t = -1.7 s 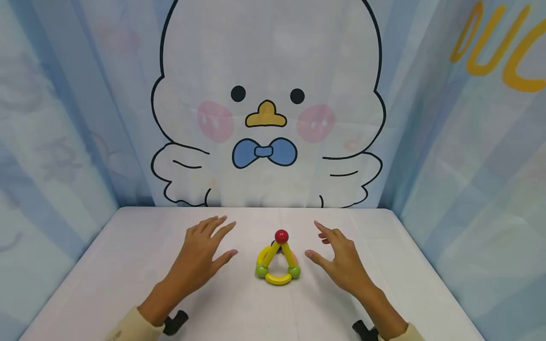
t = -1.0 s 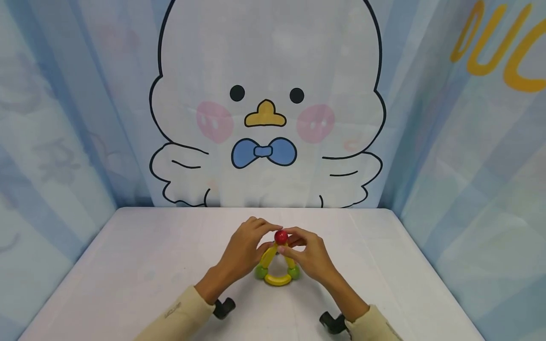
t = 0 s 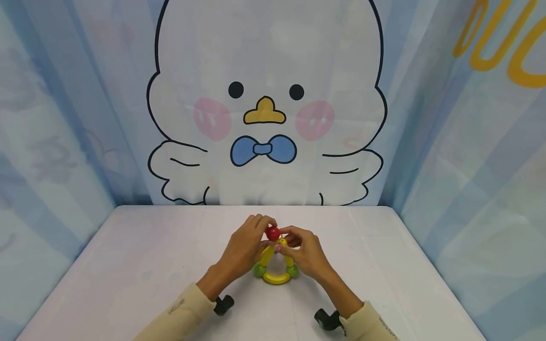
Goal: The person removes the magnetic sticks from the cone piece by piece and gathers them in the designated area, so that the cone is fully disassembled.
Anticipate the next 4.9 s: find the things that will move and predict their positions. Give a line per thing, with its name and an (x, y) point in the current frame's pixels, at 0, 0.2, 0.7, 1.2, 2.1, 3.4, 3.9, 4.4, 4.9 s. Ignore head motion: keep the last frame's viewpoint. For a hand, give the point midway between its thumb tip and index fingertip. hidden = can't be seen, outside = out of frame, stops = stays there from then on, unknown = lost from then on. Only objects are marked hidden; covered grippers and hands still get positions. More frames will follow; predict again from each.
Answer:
red magnetic ball: (273, 233) (260, 230) (220, 232) (195, 234) (187, 237) stops
straight yellow magnetic stick: (267, 254) (267, 254) (267, 254) (267, 254) (267, 254) (270, 253) (267, 252) (262, 252) (251, 254)
left hand: (275, 235) (263, 231) (224, 233) (200, 234) (191, 238) (278, 242) (276, 243) (265, 242) (247, 245)

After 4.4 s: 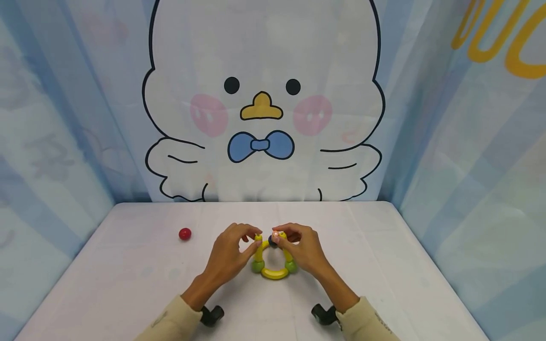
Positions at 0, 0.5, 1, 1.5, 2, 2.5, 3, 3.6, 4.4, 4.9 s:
straight yellow magnetic stick: (258, 248) (247, 250) (238, 257) (237, 266) stops
straight yellow magnetic stick: (287, 248) (287, 248) (287, 248) (287, 248) (286, 248) (287, 248) (287, 247) (291, 248) (306, 251) (313, 260)
straight pink magnetic stick: (276, 234) (275, 234) (275, 234) (275, 235) (274, 235) (275, 235) (275, 236) (276, 251) (275, 258) (276, 258)
left hand: (263, 238) (245, 241) (228, 254) (227, 267) (249, 249) (275, 232) (274, 235) (278, 260) (279, 267) (279, 267)
right hand: (274, 233) (274, 233) (274, 233) (274, 233) (274, 233) (274, 233) (278, 235) (287, 236) (310, 245) (321, 259)

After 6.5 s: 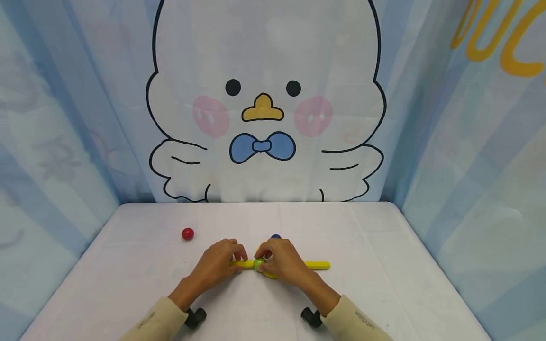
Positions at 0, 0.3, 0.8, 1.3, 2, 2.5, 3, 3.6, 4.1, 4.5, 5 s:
straight yellow magnetic stick: (239, 265) (239, 265) (233, 262) (203, 256) (173, 251) stops
straight pink magnetic stick: (276, 259) (276, 259) (276, 259) (276, 259) (276, 259) (276, 259) (276, 259) (276, 259) (276, 257) (265, 250) (261, 248)
left hand: (246, 265) (247, 265) (240, 263) (209, 258) (180, 253) (182, 251) (213, 247) (266, 261) (276, 264) (260, 251) (262, 251)
right hand: (259, 262) (258, 262) (258, 261) (258, 262) (259, 262) (258, 261) (267, 242) (275, 234) stops

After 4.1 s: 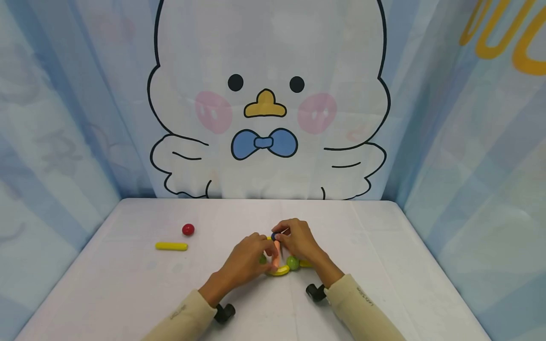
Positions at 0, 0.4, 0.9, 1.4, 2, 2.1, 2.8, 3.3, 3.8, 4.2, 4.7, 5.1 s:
straight pink magnetic stick: (276, 255) (266, 247) (262, 246) (259, 244) (239, 247) (233, 249) (190, 257) (183, 261) stops
left hand: (277, 262) (261, 249) (263, 249) (256, 246) (235, 248) (229, 249) (186, 257) (182, 259) (184, 259) (208, 253) (255, 253) (283, 260)
right hand: (276, 233) (276, 233) (276, 234) (276, 234) (276, 234) (276, 234) (276, 234) (276, 234) (276, 234) (280, 233) (294, 243) (305, 258)

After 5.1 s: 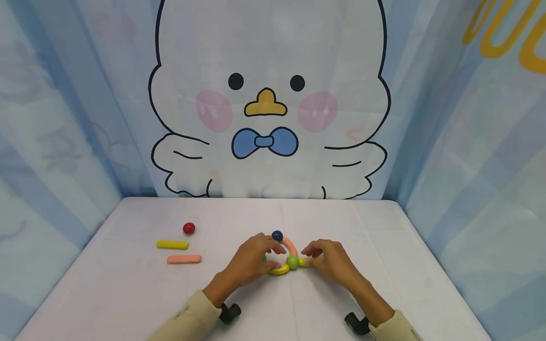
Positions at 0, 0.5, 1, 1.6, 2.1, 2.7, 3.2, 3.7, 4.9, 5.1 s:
straight yellow magnetic stick: (311, 262) (313, 263) (316, 265) (347, 251) (354, 246) stops
left hand: (283, 259) (296, 261) (294, 259) (295, 258) (295, 258) (286, 264) (284, 264) (266, 256) (265, 252) (262, 250)
right hand: (305, 257) (306, 263) (311, 263) (340, 249) (347, 244) (312, 249) (289, 259) (274, 265) (287, 256) (290, 257)

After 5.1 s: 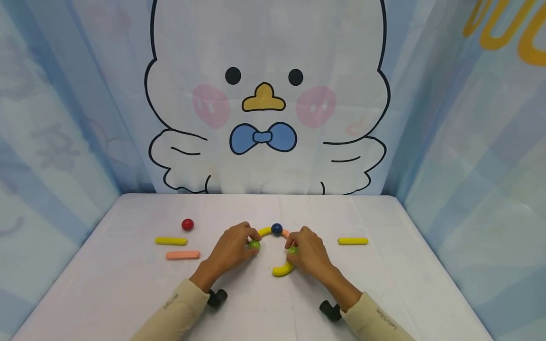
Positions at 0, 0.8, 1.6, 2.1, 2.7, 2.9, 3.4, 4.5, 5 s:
curved yellow magnetic stick: (283, 271) (305, 270) (305, 264) (308, 267) (335, 262) (347, 260) (370, 261) hidden (377, 261)
curved yellow magnetic stick: (263, 232) (261, 226) (260, 226) (260, 226) (260, 226) (260, 226) (260, 226) (282, 219) (282, 220)
curved pink magnetic stick: (287, 235) (290, 233) (297, 238) hidden hidden hidden hidden (296, 243) (296, 244)
green magnetic ball: (254, 245) (248, 232) (246, 232) (246, 232) (246, 232) (246, 232) (246, 232) (267, 220) (267, 220)
dark blue magnetic ball: (276, 229) (277, 229) (275, 227) (274, 226) (274, 226) (274, 226) hidden (294, 227) (294, 227)
left hand: (261, 246) (255, 234) (296, 242) (303, 245) (303, 246) (302, 247) (303, 248) (293, 251) (290, 252)
right hand: (289, 253) (296, 247) (306, 257) (307, 259) (333, 252) (346, 251) (368, 252) (338, 238) (302, 235)

